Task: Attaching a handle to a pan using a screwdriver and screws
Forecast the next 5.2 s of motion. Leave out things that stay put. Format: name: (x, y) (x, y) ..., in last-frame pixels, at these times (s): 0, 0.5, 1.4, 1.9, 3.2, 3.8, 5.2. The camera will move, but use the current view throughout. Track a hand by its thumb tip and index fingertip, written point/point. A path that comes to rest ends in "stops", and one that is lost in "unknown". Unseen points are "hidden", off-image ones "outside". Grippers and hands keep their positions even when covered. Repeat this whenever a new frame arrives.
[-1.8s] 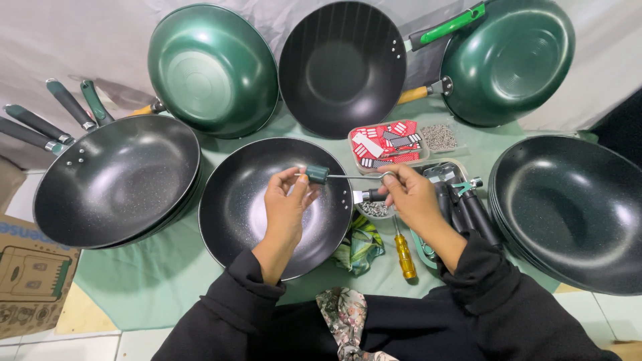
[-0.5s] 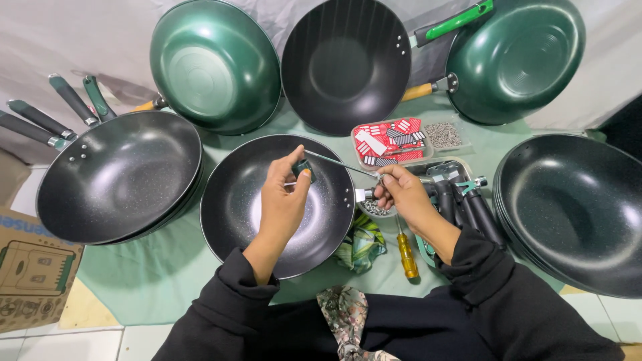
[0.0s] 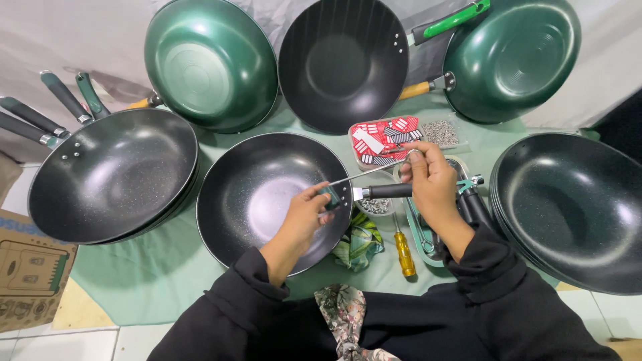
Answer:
dark green handle end cap: (329, 197) (335, 198) (324, 177) (322, 178) (327, 192) (328, 193) (324, 173)
long metal eye bolt: (373, 169) (376, 171) (344, 166) (345, 170) (367, 172) (368, 172) (344, 171)
left hand: (329, 199)/(328, 188) (334, 199)/(333, 188) (327, 191)/(316, 140) (325, 191)/(322, 144) (331, 203)/(325, 180) (331, 204)/(325, 183) (329, 188)/(326, 147)
right hand: (415, 153)/(406, 149) (416, 152)/(403, 146) (375, 189)/(362, 186) (370, 189)/(358, 188) (411, 156)/(400, 153) (403, 158)/(393, 154) (361, 192)/(351, 194)

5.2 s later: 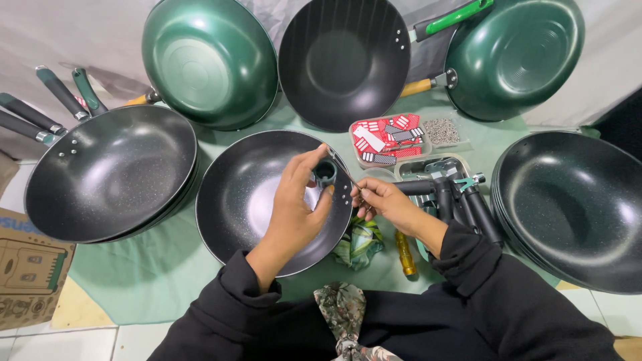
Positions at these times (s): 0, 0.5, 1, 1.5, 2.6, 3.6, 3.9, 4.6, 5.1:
dark green handle end cap: (324, 171) (324, 173) (310, 163) (277, 149) (353, 174) (427, 171) (451, 168) (490, 168) (471, 170)
long metal eye bolt: (344, 169) (343, 168) (340, 160) (327, 168) (331, 164) (408, 177) (429, 171) (474, 170) (460, 172)
left hand: (328, 187)/(326, 145) (324, 186)/(328, 147) (315, 178)/(310, 140) (275, 151)/(274, 139) (301, 170)/(294, 147) (372, 205)/(369, 181) (383, 204)/(384, 180) (380, 196)/(376, 181) (376, 190)/(371, 176)
right hand: (361, 191)/(351, 193) (364, 187)/(354, 188) (369, 182)/(358, 183) (365, 185)/(355, 182) (370, 182)/(364, 178) (455, 163)/(450, 157) (480, 159)/(477, 153) (529, 160)/(527, 154) (516, 160)/(512, 153)

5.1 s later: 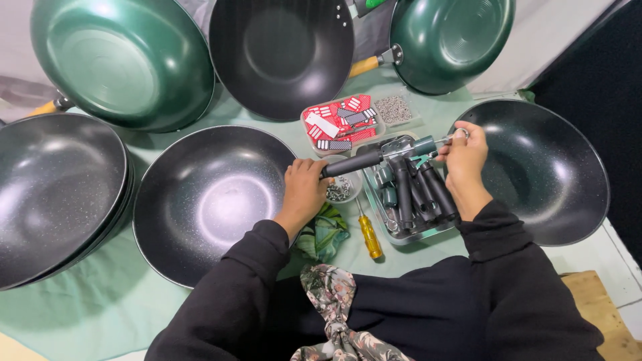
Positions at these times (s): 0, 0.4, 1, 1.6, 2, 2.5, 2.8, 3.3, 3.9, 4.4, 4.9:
dark green handle end cap: (423, 146) (390, 150) (386, 152) (385, 157) stops
long metal eye bolt: (413, 149) (409, 143) (404, 147) (403, 152) (401, 151) (401, 155) (400, 155) hidden hidden hidden hidden
right hand: (463, 132)/(459, 125) (419, 138)/(415, 132) (394, 144)/(397, 136) (387, 156)/(389, 144) (383, 166)/(389, 141) (382, 160)/(384, 145) (383, 169)/(385, 146) (378, 173)/(381, 145) (375, 173)/(375, 148) (380, 168)/(378, 148) (383, 173)/(381, 150)

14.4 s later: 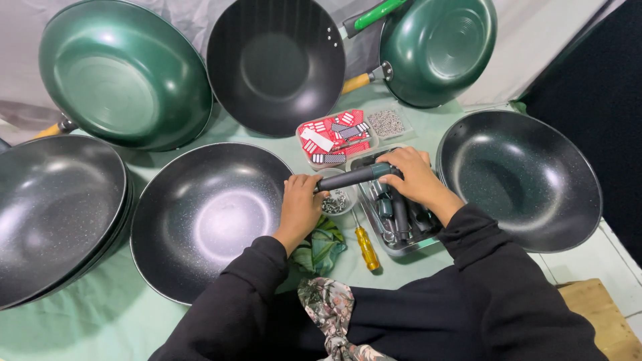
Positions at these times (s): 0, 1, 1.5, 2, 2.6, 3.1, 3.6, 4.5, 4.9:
right hand: (379, 179)/(379, 161) (397, 166)/(388, 151) (397, 162)/(393, 157) (398, 170)/(392, 154) (395, 170)/(390, 152) (398, 160)/(386, 155) (393, 169)/(389, 155) (394, 168)/(389, 155) (395, 160)/(394, 162)

